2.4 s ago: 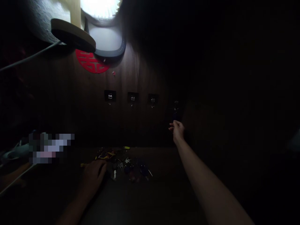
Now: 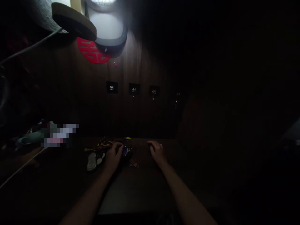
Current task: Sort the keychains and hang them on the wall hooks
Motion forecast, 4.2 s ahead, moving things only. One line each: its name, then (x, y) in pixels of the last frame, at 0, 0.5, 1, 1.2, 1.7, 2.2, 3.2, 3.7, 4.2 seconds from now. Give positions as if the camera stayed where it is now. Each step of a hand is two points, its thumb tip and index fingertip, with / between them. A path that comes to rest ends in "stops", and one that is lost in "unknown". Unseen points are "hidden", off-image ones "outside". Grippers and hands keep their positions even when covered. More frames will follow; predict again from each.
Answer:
dark keychain with metal ring: (127, 152) (132, 153) (133, 154) (134, 155) (148, 148) (176, 126) (177, 112) (177, 108) (177, 108)
left hand: (123, 146)/(123, 146) (129, 151)/(131, 149) (131, 152)/(133, 149) (131, 152)/(133, 151) (130, 151)/(132, 150) (130, 150)/(131, 150) (130, 149)/(131, 151) (130, 151)/(131, 151) (135, 160)/(138, 159)
right hand: (151, 147)/(146, 143) (136, 152)/(131, 142) (137, 148)/(134, 144) (137, 148)/(135, 143) (150, 138)/(152, 140) (177, 119)/(178, 119) (175, 112)/(178, 112) (167, 135)/(170, 132) (160, 147)/(157, 146)

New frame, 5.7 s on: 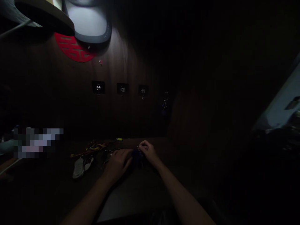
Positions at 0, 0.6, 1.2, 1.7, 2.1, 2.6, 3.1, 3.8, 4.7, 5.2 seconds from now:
keychain with round blue fob: (137, 156) (134, 158) (133, 157) (133, 159) (131, 158) (131, 157) (144, 147) (142, 160) hidden hidden
keychain with red tag: (123, 163) (123, 163) (123, 163) (123, 163) (123, 163) (123, 163) (123, 163) (123, 163) (117, 168) (124, 159)
gray oval fob keychain with lanyard: (78, 168) (78, 168) (78, 168) (78, 168) (78, 168) (78, 168) (78, 168) (78, 168) (68, 170) (69, 169)
left hand: (129, 159)/(133, 151) (128, 157)/(131, 154) (127, 157)/(130, 152) (130, 158)/(131, 155) (127, 155)/(128, 155) (126, 154)/(128, 152) (121, 153)/(123, 150) (108, 153)/(113, 146) (103, 152)/(108, 147) (123, 159)/(127, 154)
right hand: (139, 146)/(140, 147) (132, 151)/(133, 153) (134, 151)/(133, 152) (132, 153)/(131, 154) (132, 153)/(131, 153) (132, 152)/(132, 154) (146, 140)/(145, 141) (141, 149)/(141, 152) (121, 171)/(119, 166) (132, 150)/(128, 150)

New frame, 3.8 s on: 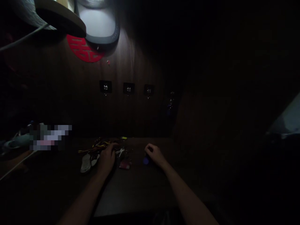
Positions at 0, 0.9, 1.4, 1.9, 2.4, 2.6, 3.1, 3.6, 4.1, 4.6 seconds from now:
keychain with red tag: (124, 163) (125, 164) (133, 156) (139, 149) (132, 154) (131, 155) (131, 156) (156, 144) (175, 116) (171, 114)
gray oval fob keychain with lanyard: (86, 163) (76, 164) stops
left hand: (113, 151)/(118, 144) (108, 150)/(114, 145) (128, 157)/(131, 153) (128, 152)/(129, 152) (125, 148)/(124, 144) (127, 149)/(125, 146) (126, 151)/(128, 151) (126, 151)/(127, 152) stops
right hand: (145, 148)/(145, 152) (126, 168)/(124, 164) (137, 149)/(132, 149) (144, 144)/(140, 143) (138, 148)/(135, 146) (136, 149)/(133, 148) (138, 149)/(137, 151) (161, 132)/(162, 133) (174, 106)/(178, 107) (169, 103)/(174, 101)

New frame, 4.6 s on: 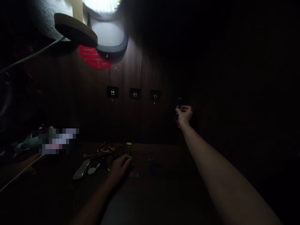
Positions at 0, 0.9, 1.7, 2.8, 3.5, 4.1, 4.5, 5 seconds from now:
keychain with reddish rectangular tag: (134, 174) (134, 174) (134, 174) (134, 174) (135, 170) (131, 164) (131, 164) (147, 161)
left hand: (131, 159)/(132, 161) (128, 156)/(130, 156) (119, 160)/(123, 158) (116, 157)/(121, 152) (132, 162)/(134, 160) (129, 156)/(129, 155) (128, 155)/(130, 157) (127, 154)/(129, 157)
right hand: (177, 109)/(182, 107) (171, 134)/(174, 130) (135, 168)/(131, 166) (143, 161)/(141, 159) (135, 158)/(136, 152) (134, 161)/(133, 153) (133, 159)/(134, 157) (149, 145)/(150, 144)

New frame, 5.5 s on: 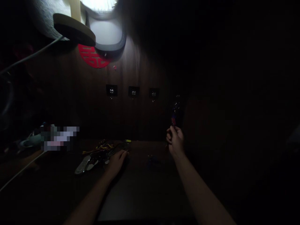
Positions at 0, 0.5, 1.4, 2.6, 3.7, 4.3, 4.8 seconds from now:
keychain with round blue fob: (152, 161) (152, 161) (152, 161) (154, 163) (143, 164) (151, 163) (168, 155)
keychain with reddish rectangular tag: (169, 140) (176, 121) stops
left hand: (127, 152)/(129, 156) (128, 153)/(128, 160) (127, 153)/(129, 158) (128, 173)/(132, 172) (139, 154)/(139, 156) (142, 157)/(144, 160) (144, 159)/(144, 161)
right hand: (170, 126)/(172, 128) (180, 106)/(182, 107) (169, 125)/(174, 123) (152, 162)/(150, 159) (149, 156)/(146, 159) (158, 153)/(156, 154) (168, 148)/(168, 145)

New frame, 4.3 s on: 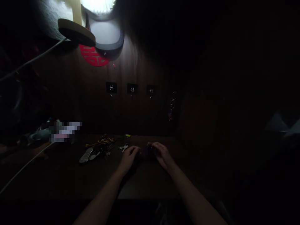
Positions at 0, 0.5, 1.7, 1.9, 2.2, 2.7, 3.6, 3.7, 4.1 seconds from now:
keychain with round blue fob: (146, 151) (161, 145) (173, 107) stops
left hand: (139, 147)/(141, 151) (141, 149)/(141, 152) (142, 150)/(142, 156) (142, 151)/(143, 156) (141, 151)/(143, 156) (141, 151)/(143, 156) (132, 142)/(129, 135) (132, 142)/(128, 135) (134, 152)/(133, 146)
right hand: (154, 144)/(152, 145) (163, 140)/(163, 138) (173, 103)/(174, 99) (173, 109)/(178, 103) (173, 121)/(176, 117) (154, 140)/(154, 137) (149, 146)/(146, 146) stops

